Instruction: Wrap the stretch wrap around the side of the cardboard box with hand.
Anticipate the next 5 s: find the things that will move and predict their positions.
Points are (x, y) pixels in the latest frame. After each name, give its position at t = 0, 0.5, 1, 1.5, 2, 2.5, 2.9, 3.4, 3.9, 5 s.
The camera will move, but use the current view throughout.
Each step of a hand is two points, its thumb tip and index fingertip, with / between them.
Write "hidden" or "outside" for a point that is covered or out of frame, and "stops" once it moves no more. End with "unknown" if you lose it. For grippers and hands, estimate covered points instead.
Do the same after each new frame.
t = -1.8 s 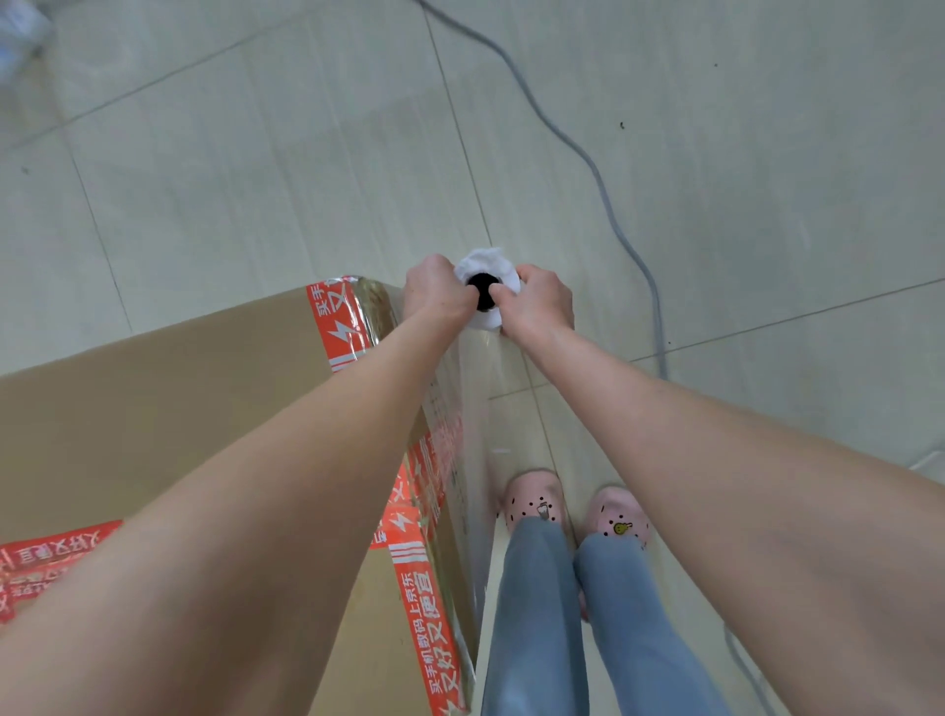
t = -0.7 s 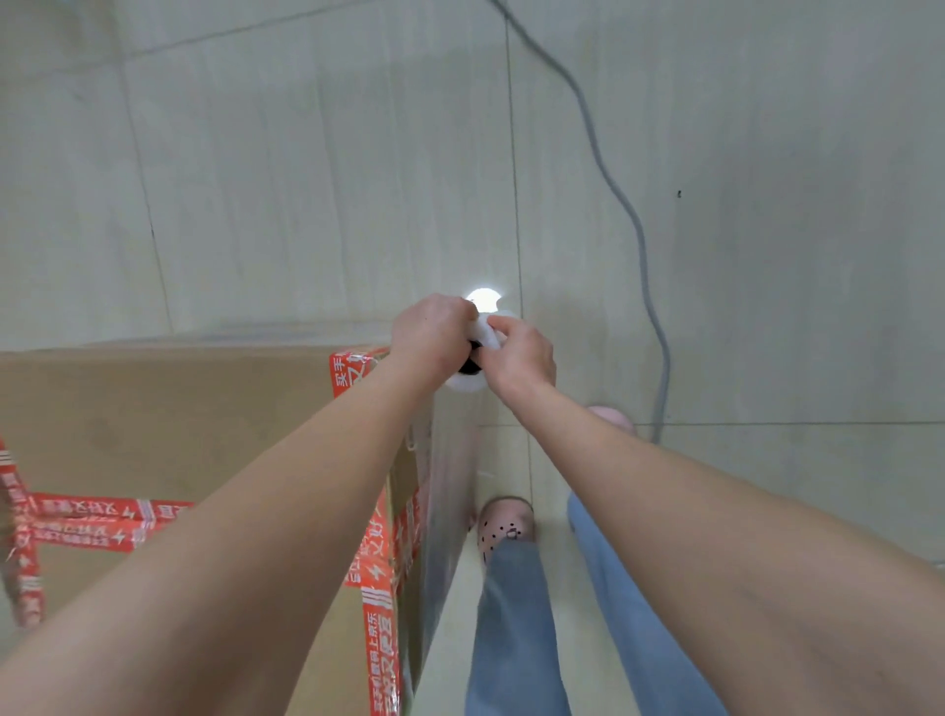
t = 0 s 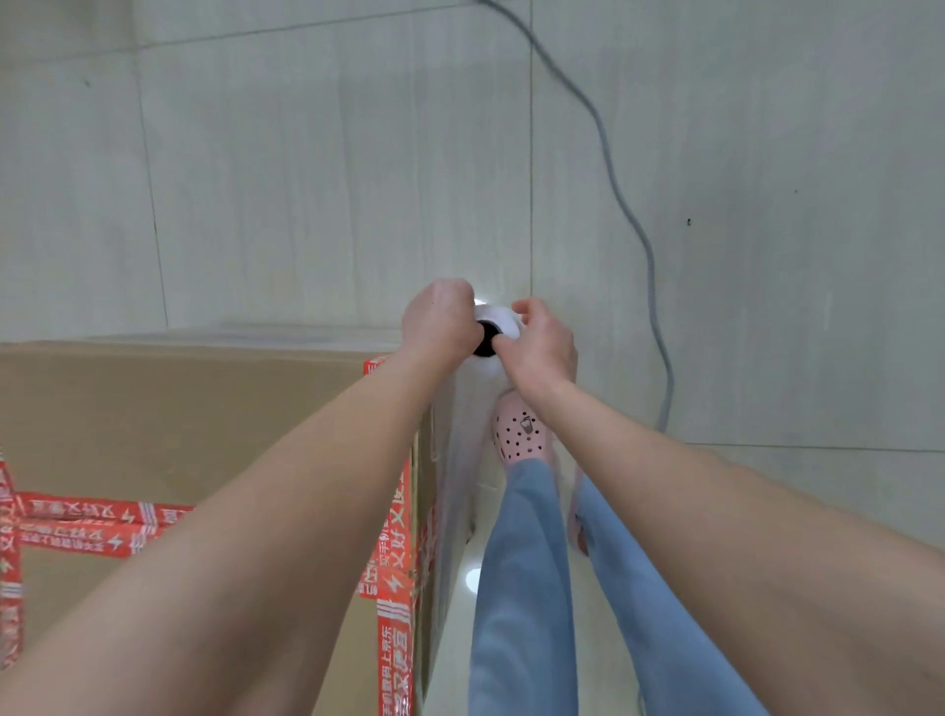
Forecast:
roll of clear stretch wrap: (487, 337) (490, 325) (452, 287) (437, 268) (433, 251) (365, 236) (338, 232) (335, 230) (296, 253) (247, 250)
left hand: (463, 325)/(459, 327) (467, 308)/(465, 306) (434, 279)/(427, 285) (414, 264)/(414, 273) (409, 238)/(418, 237) (349, 238)/(347, 241) (324, 244)/(319, 244) (312, 233)/(323, 234) (283, 269)/(297, 270) (227, 258)/(217, 251)
right hand: (502, 335)/(515, 306) (504, 319)/(511, 287) (464, 289)/(474, 278) (451, 260)/(467, 244) (438, 256)/(448, 246) (370, 226)/(381, 219) (346, 222)/(341, 221) (338, 216)/(331, 220) (292, 234)/(301, 231) (237, 232)/(239, 215)

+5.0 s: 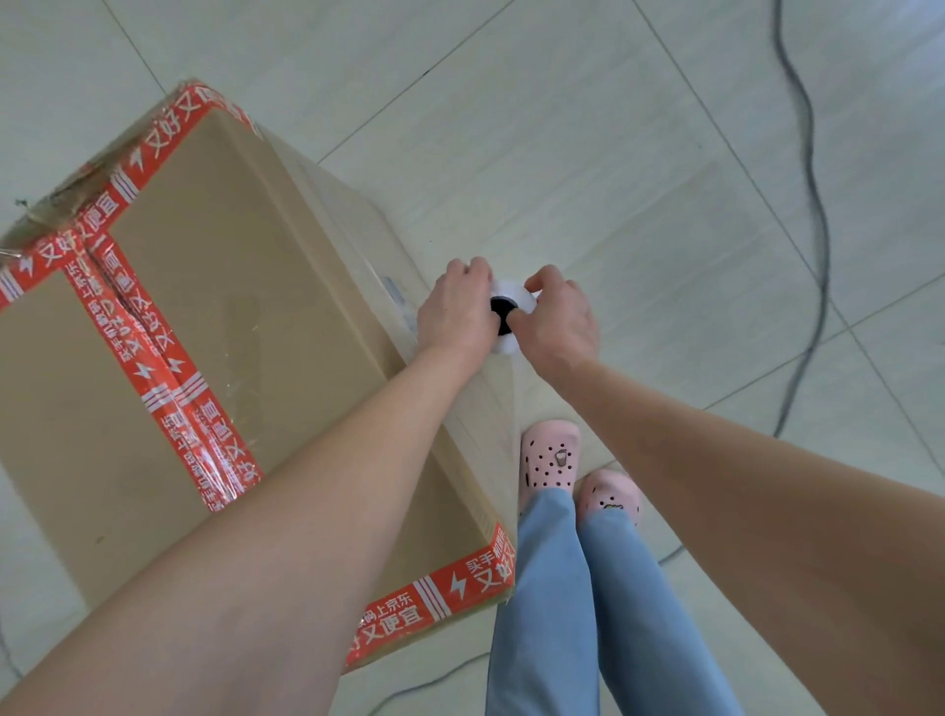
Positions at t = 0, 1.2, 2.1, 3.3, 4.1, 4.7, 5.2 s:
roll of clear stretch wrap: (502, 316) (442, 247) (427, 214) (405, 183) (388, 166) (350, 141) (336, 115)
left hand: (483, 302)/(481, 280) (419, 247)/(416, 245) (406, 215)/(406, 221) (374, 178)/(370, 182) (353, 146)/(355, 149) (314, 127)/(322, 117) (296, 99)/(304, 96)
right hand: (516, 304)/(529, 284) (458, 235)/(467, 222) (441, 193)/(442, 173) (410, 161)/(412, 148) (395, 136)/(379, 129) (339, 131)/(371, 125) (342, 102)/(347, 89)

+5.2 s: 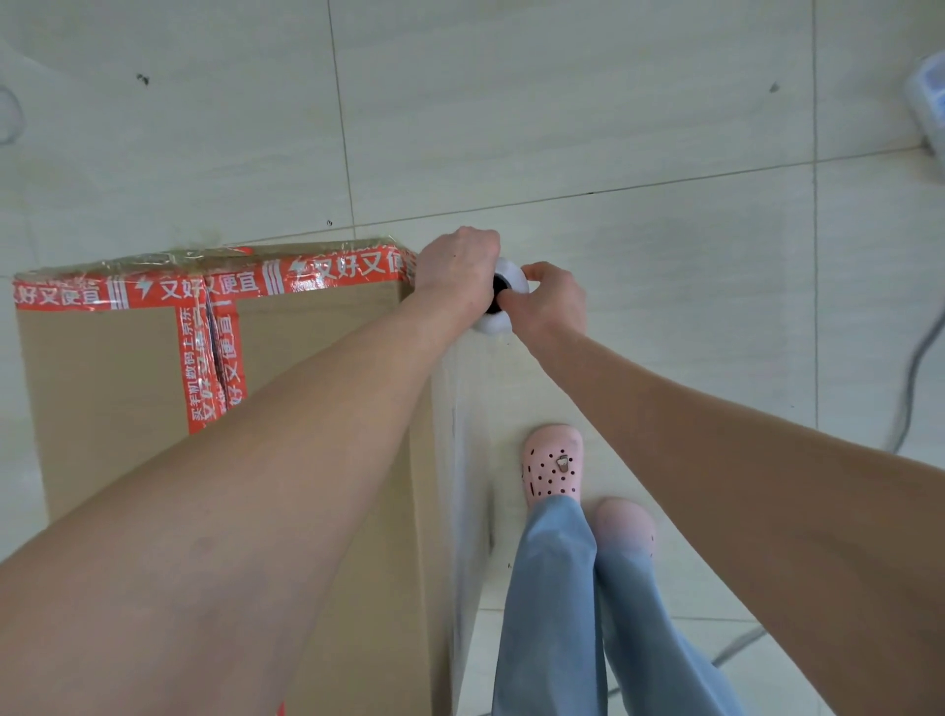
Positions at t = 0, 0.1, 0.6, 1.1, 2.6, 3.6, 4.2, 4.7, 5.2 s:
roll of clear stretch wrap: (498, 295) (496, 295) (501, 281) (504, 284) (479, 203) (419, 187) (389, 178) (362, 175) (370, 160)
left hand: (470, 268)/(477, 258) (468, 266)/(473, 254) (475, 252)/(475, 236) (496, 245)/(502, 234) (451, 189)/(455, 189) (399, 175)/(394, 150) (365, 175)/(350, 168) (341, 167)/(331, 166) (340, 137)/(342, 135)
right hand: (510, 295)/(520, 269) (503, 291)/(516, 268) (509, 269)/(530, 260) (496, 279)/(524, 268) (497, 196)/(499, 177) (423, 171)/(431, 160) (393, 163)/(408, 148) (361, 147)/(360, 137) (372, 138)/(371, 126)

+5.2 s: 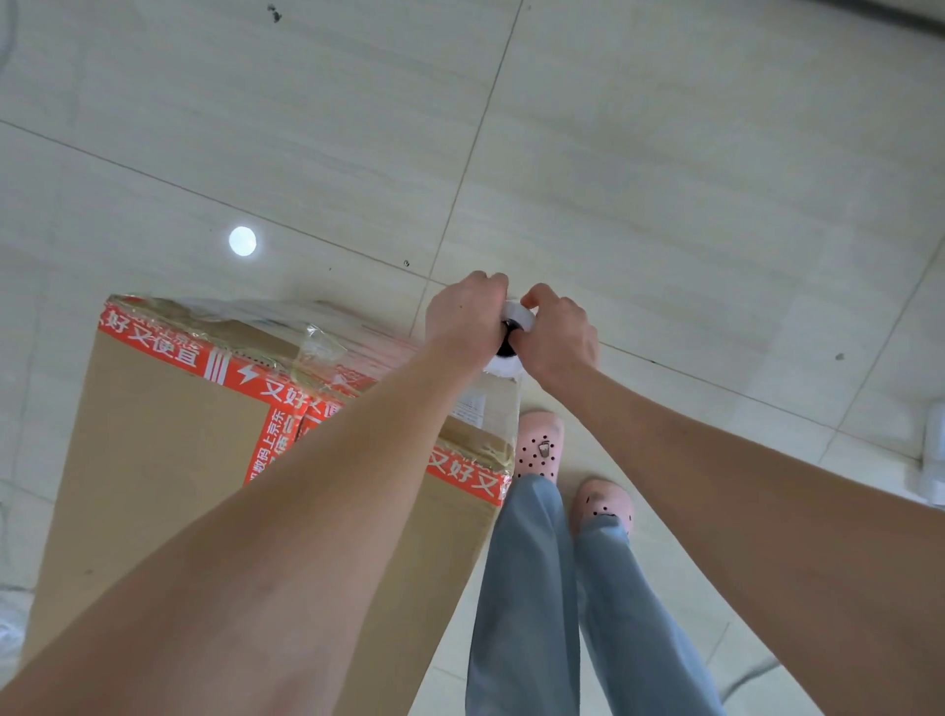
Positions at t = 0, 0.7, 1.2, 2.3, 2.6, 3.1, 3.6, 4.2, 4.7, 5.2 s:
roll of clear stretch wrap: (508, 340) (484, 310) (437, 277) (342, 284) (341, 290) (346, 273) (303, 244) (299, 229) (282, 225) (244, 221)
left hand: (492, 308)/(492, 298) (463, 281)/(460, 270) (425, 276)/(408, 282) (320, 288)/(310, 285) (317, 295)/(309, 291) (315, 270)/(310, 253) (290, 253)/(282, 262) (264, 217)/(265, 212) (255, 221)/(245, 210) (238, 226)/(223, 246)
right hand: (521, 329)/(522, 307) (499, 292)/(496, 273) (450, 262)/(463, 235) (346, 266)/(340, 252) (350, 271)/(337, 261) (343, 268)/(345, 243) (302, 225)/(298, 201) (294, 202)/(287, 198) (279, 198)/(262, 194) (240, 196)/(234, 182)

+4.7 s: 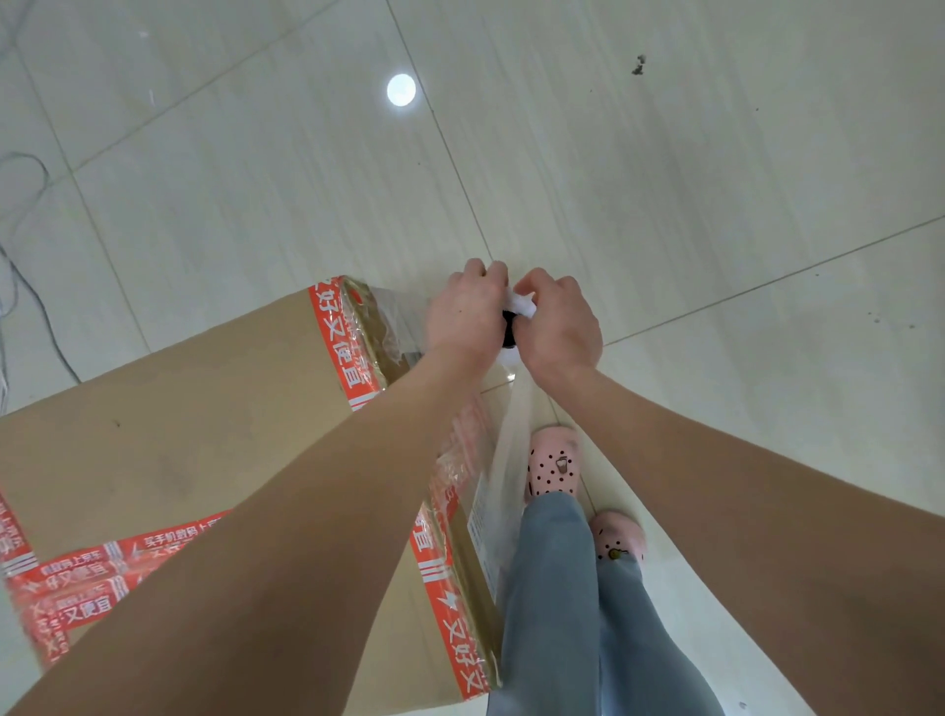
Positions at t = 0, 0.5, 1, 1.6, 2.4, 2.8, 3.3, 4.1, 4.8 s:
roll of clear stretch wrap: (509, 328) (483, 288) (487, 287) (427, 228) (394, 237) (361, 216) (360, 209) (335, 186) (303, 191)
left hand: (493, 305)/(492, 284) (475, 287)/(447, 282) (465, 260)/(468, 251) (402, 217)/(396, 203) (378, 231)/(373, 228) (346, 219)/(338, 225) (334, 202)/(330, 201) (305, 180)/(298, 177) (275, 175)/(274, 168)
right hand: (530, 313)/(519, 290) (502, 277)/(506, 253) (506, 268)/(496, 246) (434, 222)/(446, 202) (395, 220)/(404, 202) (369, 194)/(371, 179) (366, 186)/(369, 173) (328, 154)/(320, 147) (304, 169)/(304, 163)

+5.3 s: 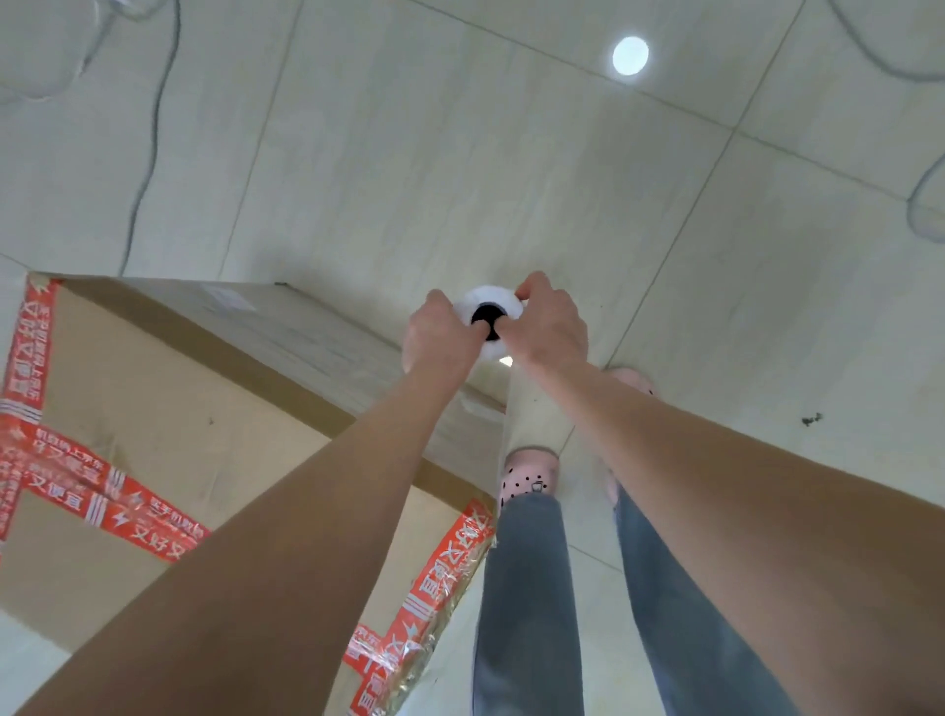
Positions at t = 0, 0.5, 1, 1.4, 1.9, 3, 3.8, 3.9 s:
roll of clear stretch wrap: (489, 322) (471, 313) (389, 289) (380, 291) (368, 284) (308, 232) (281, 228) (268, 226)
left hand: (480, 317)/(452, 315) (451, 299)/(440, 288) (377, 283)/(362, 276) (363, 288)/(352, 276) (347, 278)/(342, 257) (291, 237)/(284, 247) (254, 225)/(255, 223) (241, 226)/(244, 227)
right hand: (501, 313)/(519, 295) (482, 298)/(483, 276) (402, 280)/(408, 260) (394, 276)/(395, 262) (371, 272)/(370, 253) (303, 209)/(299, 190) (275, 196)/(266, 204) (262, 196)/(250, 203)

